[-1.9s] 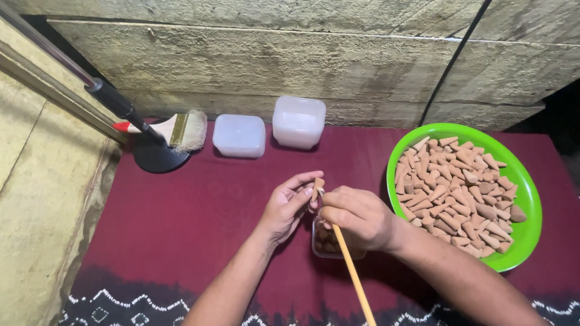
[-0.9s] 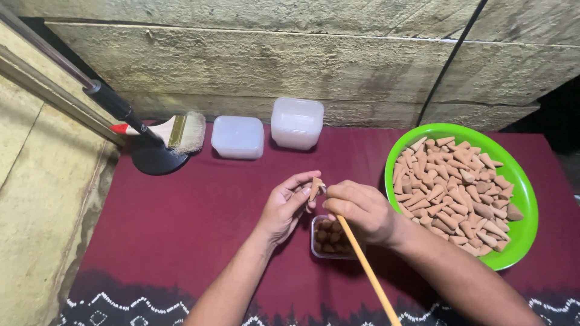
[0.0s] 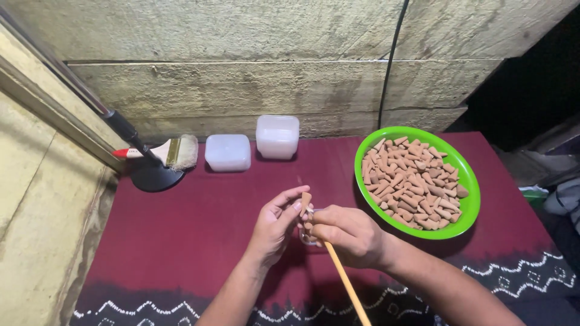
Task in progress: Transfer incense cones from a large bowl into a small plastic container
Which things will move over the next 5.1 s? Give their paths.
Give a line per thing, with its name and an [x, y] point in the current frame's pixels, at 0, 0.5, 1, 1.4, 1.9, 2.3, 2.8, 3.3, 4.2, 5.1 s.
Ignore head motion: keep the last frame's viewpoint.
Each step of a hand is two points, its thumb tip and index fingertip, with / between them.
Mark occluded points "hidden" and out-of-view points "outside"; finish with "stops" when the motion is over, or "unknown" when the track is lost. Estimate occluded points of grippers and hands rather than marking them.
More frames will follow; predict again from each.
thin wooden paintbrush: [343, 273] [350, 285] [345, 284] [346, 282] [362, 279] [354, 284] [358, 282] [417, 177] [424, 128] [462, 207]
brown incense cone: [305, 202] [310, 210] [308, 211] [313, 211] [315, 213] [315, 213] [316, 212] [305, 205] [296, 196] [332, 189]
left hand: [302, 204]/[308, 188] [306, 213]/[313, 198] [304, 214]/[312, 198] [308, 214]/[316, 200] [311, 214]/[319, 199] [311, 215]/[318, 202] [312, 213]/[319, 199] [300, 207]/[306, 192] [296, 199]/[295, 184] [335, 198]/[334, 177]
right hand: [315, 240]/[311, 229] [312, 246]/[311, 235] [314, 250]/[308, 243] [318, 248]/[312, 241] [324, 240]/[318, 232] [319, 246]/[314, 238] [321, 245]/[316, 235] [346, 199]/[339, 201] [376, 168]/[370, 171] [384, 208]/[374, 204]

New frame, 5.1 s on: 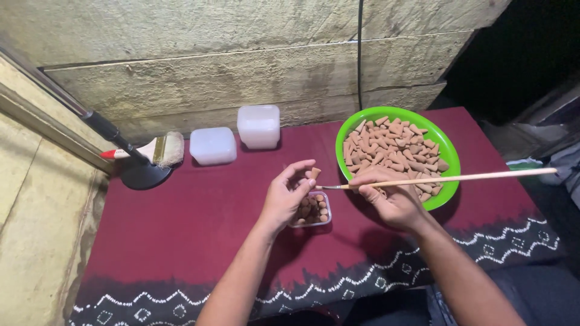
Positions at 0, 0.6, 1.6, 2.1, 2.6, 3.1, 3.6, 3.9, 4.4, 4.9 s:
thin wooden paintbrush: [435, 179] [402, 147] [281, 167] stops
brown incense cone: [314, 174] [280, 162] [211, 157] [220, 156] [270, 145] [375, 154] [393, 166] stops
brown incense cone: hidden hidden hidden hidden [400, 153] [408, 165] [402, 165] [406, 162] [403, 164] [401, 165]
left hand: [317, 182]/[315, 162] [277, 167]/[278, 155] [202, 156]/[208, 156] [220, 159]/[213, 155] [267, 148]/[263, 144] [370, 157]/[376, 142] [394, 171]/[394, 161] [398, 167]/[399, 155] stops
right hand: [361, 186]/[352, 184] [341, 157]/[337, 150] [401, 147]/[400, 142] [387, 161]/[381, 154] [397, 157]/[396, 151] [406, 169]/[417, 160] [401, 168]/[405, 156] [404, 166]/[408, 154] stops

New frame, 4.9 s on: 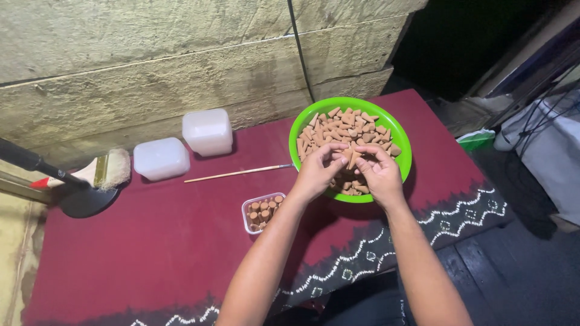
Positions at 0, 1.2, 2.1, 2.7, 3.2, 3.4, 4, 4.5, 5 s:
brown incense cone: [346, 156] [346, 160] [344, 156] [345, 159] [345, 159] [342, 158] [239, 176] [258, 212] hidden
left hand: [347, 160]/[347, 146] [348, 166]/[349, 151] [348, 162]/[345, 150] [343, 159]/[346, 149] [340, 158]/[345, 149] [337, 154]/[340, 144] [238, 175]/[236, 160] [263, 212]/[264, 202] [270, 219]/[268, 212]
right hand: [357, 157]/[356, 147] [351, 160]/[356, 152] [346, 173]/[350, 148] [355, 163]/[351, 145] [352, 161]/[349, 144] [359, 162]/[358, 147] [360, 162]/[364, 150] [361, 163]/[364, 151] [359, 167]/[362, 154]

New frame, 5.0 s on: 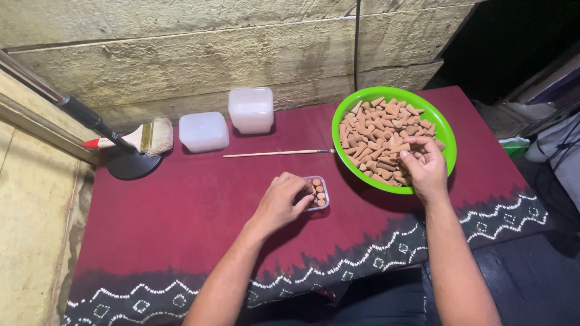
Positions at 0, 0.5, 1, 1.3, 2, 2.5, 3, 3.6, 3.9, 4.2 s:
left hand: [310, 199]/[310, 192] [310, 200]/[310, 194] [310, 200]/[309, 195] [310, 200]/[309, 195] [310, 193]/[298, 198] [297, 173]/[305, 173] [396, 170]/[407, 145] [378, 124]/[380, 109] [375, 122]/[377, 108] [372, 121]/[374, 108]
right hand: [402, 158]/[407, 144] [403, 157]/[407, 144] [402, 156]/[406, 142] [402, 157]/[406, 144] [406, 154]/[410, 147] [407, 151]/[405, 138] [396, 152]/[396, 148] [410, 152]/[416, 133] [390, 155]/[394, 131] [398, 138]/[399, 126]

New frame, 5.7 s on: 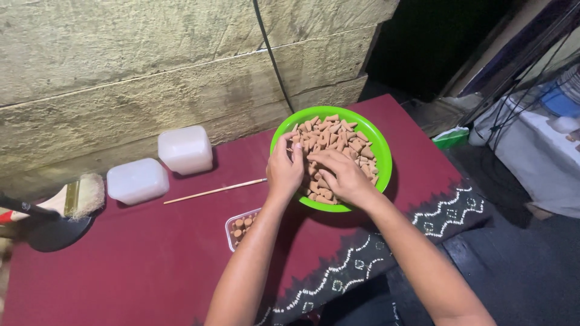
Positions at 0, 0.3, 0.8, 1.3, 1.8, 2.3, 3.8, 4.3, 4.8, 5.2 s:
left hand: [297, 146]/[295, 134] [298, 146]/[296, 134] [297, 147]/[296, 135] [299, 148]/[297, 136] [300, 147]/[299, 134] [298, 148]/[298, 135] [323, 153]/[328, 138] [326, 156]/[332, 142] [326, 155]/[332, 141] [329, 159]/[332, 143]
right hand: [321, 172]/[308, 158] [352, 148]/[347, 137] [311, 166]/[307, 144] [356, 148]/[350, 138] [336, 174]/[325, 170] [322, 163]/[328, 155] [339, 154]/[342, 144] stops

